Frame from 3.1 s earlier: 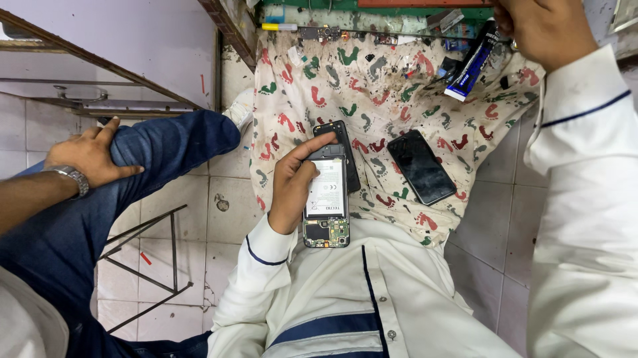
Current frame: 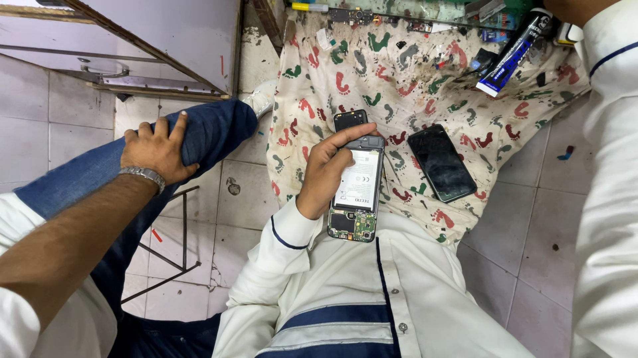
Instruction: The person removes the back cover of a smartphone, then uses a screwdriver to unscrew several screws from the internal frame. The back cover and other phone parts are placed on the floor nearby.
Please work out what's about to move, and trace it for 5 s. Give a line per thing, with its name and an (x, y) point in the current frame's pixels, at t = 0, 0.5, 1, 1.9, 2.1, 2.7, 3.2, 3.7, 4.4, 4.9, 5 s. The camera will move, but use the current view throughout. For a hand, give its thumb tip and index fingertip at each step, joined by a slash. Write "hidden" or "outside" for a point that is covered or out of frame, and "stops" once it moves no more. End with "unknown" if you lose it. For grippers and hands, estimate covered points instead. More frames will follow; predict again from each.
opened smartphone with white battery: (356, 188) (348, 185) (349, 206) (311, 192) (293, 185) (299, 184) (305, 186) (332, 187) (397, 221) (398, 230) (396, 233)
red and white screwdriver: hidden (567, 32) (483, 157) (407, 180) (383, 171) (376, 186) (406, 174) (459, 184) (499, 200) (500, 214) (495, 217)
left hand: (352, 160)/(374, 128) (344, 159)/(366, 125) (344, 178)/(362, 142) (274, 154)/(296, 143) (253, 152)/(275, 138) (270, 153)/(283, 137) (283, 155)/(291, 137) (333, 159)/(306, 131) (425, 219)/(425, 207) (419, 224)/(415, 217) (418, 224)/(413, 216)

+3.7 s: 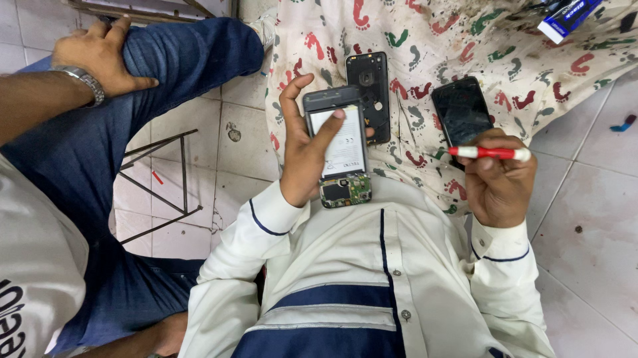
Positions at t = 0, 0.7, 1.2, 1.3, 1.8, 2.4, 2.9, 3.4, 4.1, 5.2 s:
opened smartphone with white battery: (338, 147) (409, 194) (409, 205) (407, 207) (407, 216) (407, 214) (404, 213) (402, 210) (370, 131) (332, 126)
red and white screwdriver: (485, 153) (533, 179) (532, 197) (526, 199) (528, 213) (541, 240) (517, 242) (511, 234) (451, 191) (407, 95)
left hand: (342, 115)/(312, 77) (443, 194)/(445, 181) (435, 201)/(431, 191) (433, 201)/(428, 190) (432, 216)/(431, 198) (425, 204)/(422, 192) (424, 207)/(419, 196) (422, 199)/(417, 193) (309, 144)/(329, 66) (320, 103)/(316, 76)
right hand: (486, 158)/(486, 143) (530, 173)/(581, 160) (514, 192)/(581, 188) (511, 196)/(580, 192) (513, 210)/(590, 214) (524, 244)/(594, 242) (498, 236)/(512, 212) (505, 218)/(547, 233) (464, 183)/(430, 178) (380, 99)/(395, 86)

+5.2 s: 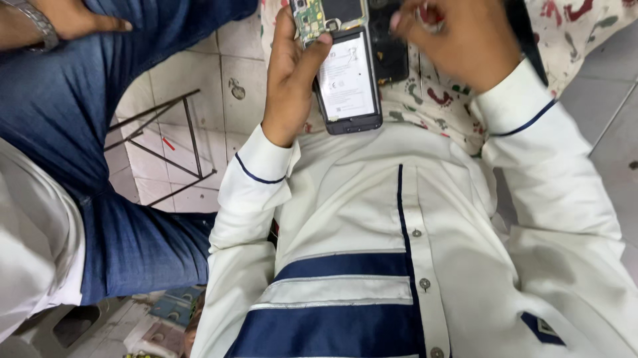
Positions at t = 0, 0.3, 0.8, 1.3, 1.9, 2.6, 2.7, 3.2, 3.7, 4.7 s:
opened smartphone with white battery: (342, 65) (323, 51) (342, 65) (409, 115) (413, 120) (408, 123) (405, 124) (408, 126) (396, 115) (314, 71)
red and white screwdriver: (431, 17) (417, 22) (546, 7) (509, 37) (505, 42) (512, 59) (506, 63) (505, 72) (483, 54) outside
small black motherboard cover with QR sticker: (389, 55) (385, 45) (479, 8) (433, 77) (427, 95) (415, 101) (412, 102) (413, 102) (404, 84) (303, 24)
left hand: (326, 37)/(318, 2) (297, 33)/outside (325, 46)/(327, 12) (396, 98)/(405, 49) (402, 89)/(416, 61) (391, 94)/(406, 72) (385, 92)/(403, 69) (387, 96)/(402, 83) (383, 84)/(393, 60) (291, 41)/(295, 19)
right hand: (398, 26)/(415, 8) (389, 70)/(404, 42) (516, 17)/(518, 7) (459, 72)/(468, 59) (448, 94)/(469, 68) (435, 95)/(454, 68) (434, 94)/(452, 69) (442, 96)/(456, 62) (452, 62)/(449, 50) outside

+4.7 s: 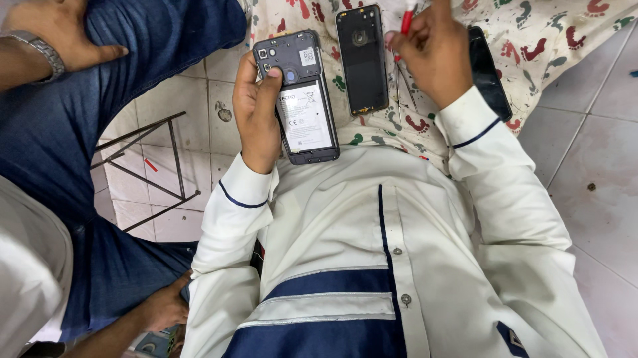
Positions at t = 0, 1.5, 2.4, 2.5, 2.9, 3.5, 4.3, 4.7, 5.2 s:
opened smartphone with white battery: (298, 98) (334, 120) (402, 161) (403, 162) (403, 163) (393, 156) (391, 153) (394, 150) (389, 147)
red and white screwdriver: (406, 25) (515, 36) (566, 142) (566, 140) (561, 139) (512, 184) (480, 177) (485, 164) (466, 162)
small black motherboard cover with QR sticker: (287, 59) (337, 78) (414, 121) (414, 121) (415, 123) (405, 109) (401, 106) (407, 105) (402, 100)
left hand: (276, 71)/(280, 52) (318, 89)/(328, 56) (425, 157)/(422, 147) (426, 158)/(423, 147) (422, 156)/(422, 144) (399, 136)/(395, 132) (396, 133)/(393, 131) (405, 138)/(400, 131) (398, 129)/(394, 122)
right hand: (391, 34)/(415, 6) (519, 36)/(574, 6) (571, 143)/outside (570, 145)/outside (575, 144)/outside (547, 181)/(595, 135) (444, 174)/(532, 197) (450, 167)/(529, 178) (435, 155)/(510, 154)

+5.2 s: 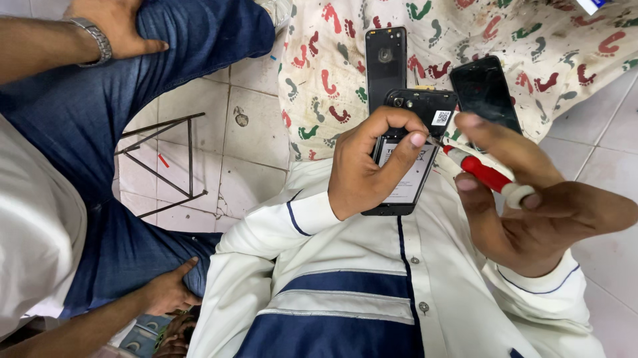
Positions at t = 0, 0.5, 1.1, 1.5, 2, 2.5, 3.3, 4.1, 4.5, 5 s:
opened smartphone with white battery: (407, 153) (412, 160) (423, 174) (418, 169) (420, 166) (422, 168) (393, 92) (388, 94) (385, 87) (381, 86)
red and white screwdriver: (480, 171) (492, 187) (577, 196) (559, 201) (570, 171) (568, 179) (530, 199) (500, 173) (487, 160) (477, 162)
small black motherboard cover with QR sticker: (423, 110) (430, 117) (439, 138) (437, 131) (439, 126) (440, 126) (372, 52) (369, 52) (361, 46) (357, 44)
left hand: (417, 137)/(414, 130) (425, 144)/(421, 135) (434, 170)/(428, 158) (435, 164)/(430, 154) (437, 162)/(432, 156) (435, 158)/(431, 154) (340, 148)/(344, 40) (324, 142)/(342, 36) (298, 128)/(330, 38) (285, 126)/(323, 39)
right hand: (450, 165)/(524, 164) (449, 180)/(557, 187) (553, 199)/outside (542, 194)/outside (569, 174)/(568, 157) (549, 176)/(553, 162) (505, 185)/(546, 177) (469, 165)/(557, 191) (465, 158)/(543, 175) (453, 160)/(525, 177)

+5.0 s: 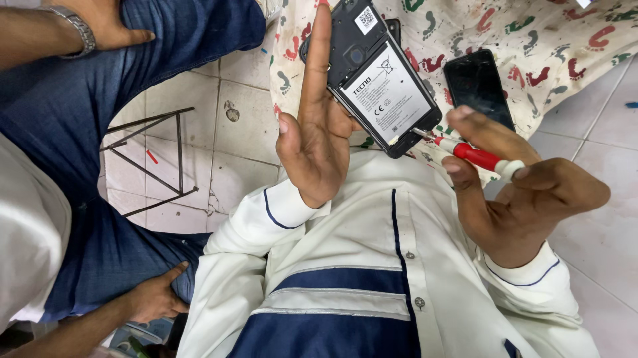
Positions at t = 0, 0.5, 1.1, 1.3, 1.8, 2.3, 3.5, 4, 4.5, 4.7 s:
opened smartphone with white battery: (377, 78) (377, 72) (446, 131) (440, 149) (422, 176) (420, 182) (424, 186) (424, 186) (426, 187) (429, 190)
red and white screwdriver: (473, 155) (473, 134) (557, 91) (527, 102) (524, 104) (569, 149) (550, 194) (546, 218) (546, 205) (557, 208)
small black motherboard cover with QR sticker: (353, 34) (330, 26) (395, 165) (403, 184) (396, 220) (397, 227) (403, 231) (403, 231) (407, 233) (408, 235)
left hand: (280, 118)/(317, 28) (282, 121)/(292, 20) (404, 122)/(416, 76) (445, 127)/(453, 107) (417, 133)/(422, 93) (449, 178)/(455, 158) (444, 171)/(445, 162) (440, 165)/(443, 161) (448, 173)/(457, 150) (448, 175)/(444, 115)
right hand: (449, 153)/(521, 170) (471, 146)/(457, 136) (513, 122)/(507, 119) (480, 139)/(490, 126) (493, 137)/(493, 123) (547, 158)/(619, 137) (525, 174)/(612, 179) (526, 193)/outside (536, 189)/outside (536, 188)/outside

